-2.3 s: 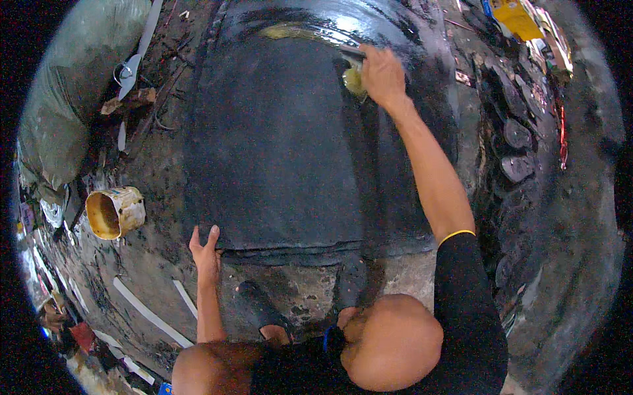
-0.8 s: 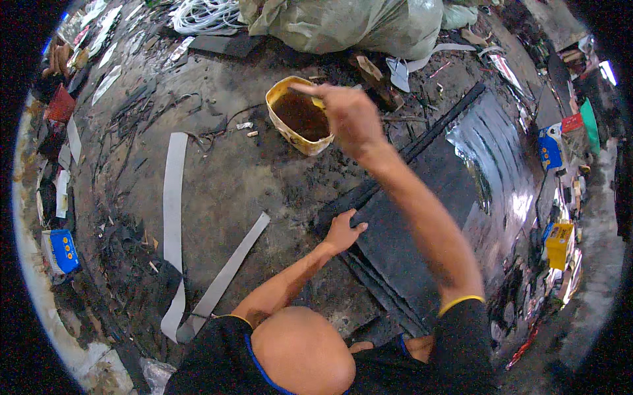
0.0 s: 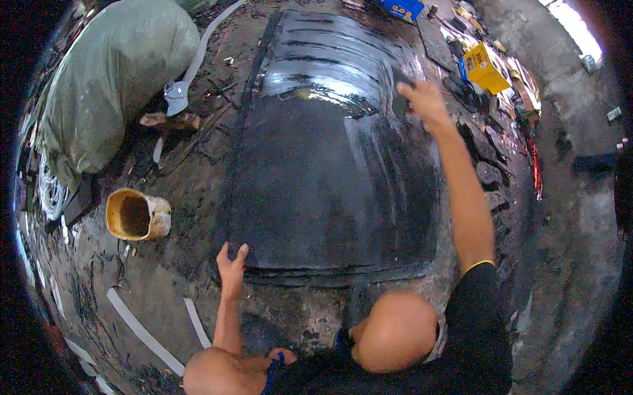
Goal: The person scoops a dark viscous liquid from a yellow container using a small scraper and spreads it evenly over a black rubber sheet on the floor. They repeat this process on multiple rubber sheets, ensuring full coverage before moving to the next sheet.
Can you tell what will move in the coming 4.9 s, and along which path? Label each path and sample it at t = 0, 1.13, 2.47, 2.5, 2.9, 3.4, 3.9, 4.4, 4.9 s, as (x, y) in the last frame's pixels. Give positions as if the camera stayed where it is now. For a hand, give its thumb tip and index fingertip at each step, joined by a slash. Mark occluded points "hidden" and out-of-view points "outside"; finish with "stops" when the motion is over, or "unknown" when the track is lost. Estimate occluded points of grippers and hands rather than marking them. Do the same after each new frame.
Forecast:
small pink and black scraper: (404, 89) (373, 259) (367, 263) (368, 265) (396, 153) (305, 94) (342, 260) (376, 174) (312, 95)
left hand: (247, 245)/(232, 240) (224, 245)/(218, 243) (234, 258)/(229, 263) (236, 257)/(231, 262) (237, 258)/(232, 264) (237, 265)/(231, 273) (235, 252)/(231, 258) (236, 255)/(234, 263) (242, 266)/(237, 273)
right hand: (397, 89)/(403, 86) (387, 264)/(380, 252) (372, 264)/(364, 261) (374, 270)/(366, 266) (384, 146)/(376, 140) (314, 93)/(306, 87) (355, 265)/(343, 258) (368, 158)/(359, 149) (310, 93)/(321, 91)

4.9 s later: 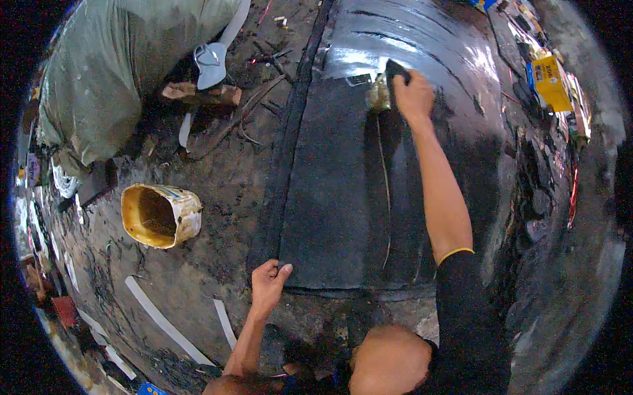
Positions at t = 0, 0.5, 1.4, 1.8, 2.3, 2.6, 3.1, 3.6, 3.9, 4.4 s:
small pink and black scraper: (396, 77) (405, 85) (329, 101) (301, 182) (296, 270) (302, 263) (361, 90) (324, 238) (326, 280) (400, 121)
left hand: (290, 265)/(283, 271) (292, 269)/(285, 278) (299, 271)/(291, 275) (297, 265)/(298, 264) (292, 301)/(297, 294) (274, 313)/(274, 304) (262, 334)/(258, 325) (263, 331)/(262, 318) (263, 330)/(263, 318) (259, 329)/(256, 319)
right hand: (395, 75)/(405, 74) (402, 85)/(417, 85) (348, 103)/(337, 93) (321, 186)/(296, 179) (318, 275)/(304, 266) (317, 272)/(315, 256) (369, 97)/(371, 84) (341, 244)/(321, 234) (343, 287)/(332, 277) (403, 127)/(411, 116)

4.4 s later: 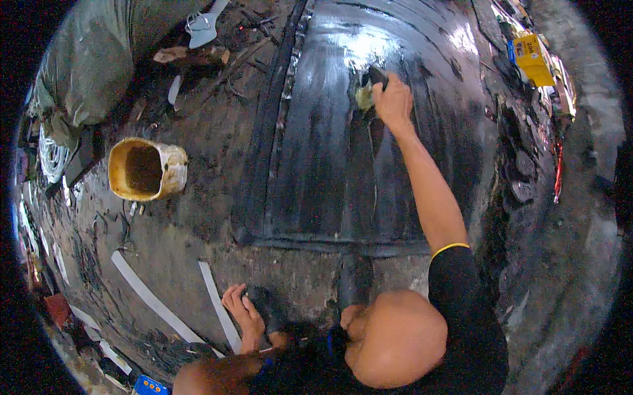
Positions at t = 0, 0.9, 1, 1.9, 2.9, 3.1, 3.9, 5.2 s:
small pink and black scraper: (377, 79) (346, 237) (364, 209) (377, 183) (403, 83) (391, 81) (424, 204) (360, 190)
left hand: (246, 298)/(242, 287) (246, 296)/(247, 285) (244, 294)/(244, 283) (238, 300)/(237, 293) (236, 299)/(236, 292) (232, 297)/(234, 293) (241, 297)/(241, 287) (248, 293)/(248, 284)
right hand: (380, 84)/(387, 75) (364, 242)/(357, 230) (376, 218)/(375, 203) (393, 184)/(374, 182) (409, 86)/(410, 81) (406, 84)/(395, 74) (429, 218)/(430, 201) (370, 199)/(372, 184)

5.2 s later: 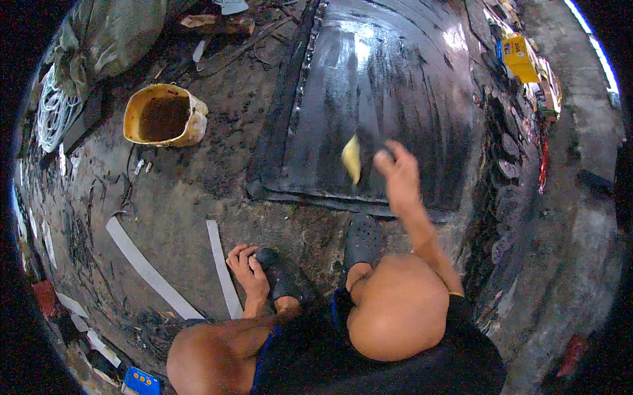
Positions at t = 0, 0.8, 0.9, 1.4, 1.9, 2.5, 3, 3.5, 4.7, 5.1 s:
small pink and black scraper: (370, 150) (358, 165) (363, 194) (356, 99) (180, 123) (507, 149) (424, 67) (423, 180) (447, 105) (420, 211)
left hand: (254, 258)/(254, 249) (247, 263)/(247, 255) (250, 260)/(250, 253) (257, 257)/(256, 248) (261, 256)/(258, 250) (248, 258)/(248, 251) (229, 259)/(227, 254) (232, 263)/(228, 258) (232, 264)/(232, 261) (236, 259)/(233, 255)
right hand: (379, 158)/(381, 146) (373, 169)/(353, 163) (374, 198)/(360, 191) (373, 93)/(360, 76) (189, 138)/(178, 135) (506, 150)/(503, 140) (434, 78)/(430, 66) (428, 193)/(422, 184) (453, 120)/(451, 109) (418, 227)/(421, 215)

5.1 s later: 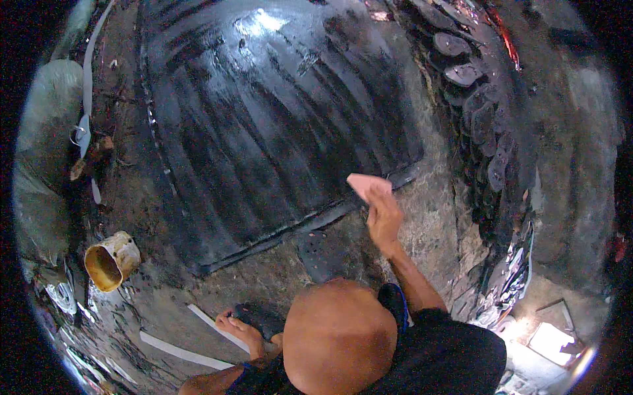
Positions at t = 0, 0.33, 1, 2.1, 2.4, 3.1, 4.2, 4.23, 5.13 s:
small pink and black scraper: (368, 187) (424, 107) outside (148, 86) (163, 162) (170, 209) (209, 229) (218, 245) (115, 265)
left hand: (228, 319)/(229, 314) (230, 318)/(229, 314) (239, 325)/(238, 321) (245, 315)/(243, 311) (249, 317)/(246, 312) (241, 310)/(239, 307) (244, 310)/(241, 306) (243, 311)/(241, 307) (239, 308)/(234, 304)
right hand: (376, 203)/(371, 191) (413, 114)/(422, 109) outside (166, 72)/(159, 71) (190, 147)/(182, 149) (195, 194)/(179, 202) (240, 234)/(216, 231) (241, 242)/(219, 237) (205, 194)/(210, 197)

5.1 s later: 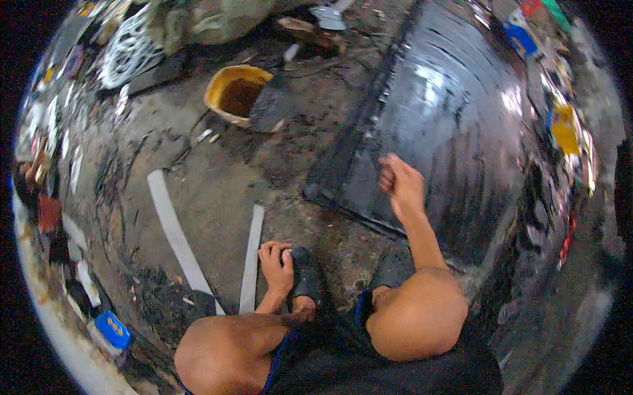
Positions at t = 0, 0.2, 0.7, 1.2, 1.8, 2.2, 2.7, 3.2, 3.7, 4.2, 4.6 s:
black rubber sheet: (435, 128) (435, 128) (446, 150) (444, 135) (455, 114) (518, 122) hidden hidden hidden outside outside
left hand: (285, 252)/(285, 246) (276, 231)/(277, 223) (323, 197)/(319, 184) (327, 194)/(322, 198) (372, 195)/(356, 202) outside/(444, 31) unknown
right hand: (392, 161)/(382, 165) (467, 254)/(464, 253) (469, 263)/(467, 265) (477, 258)/(474, 261) (491, 255)/(487, 259) (571, 242)/(562, 244) unknown

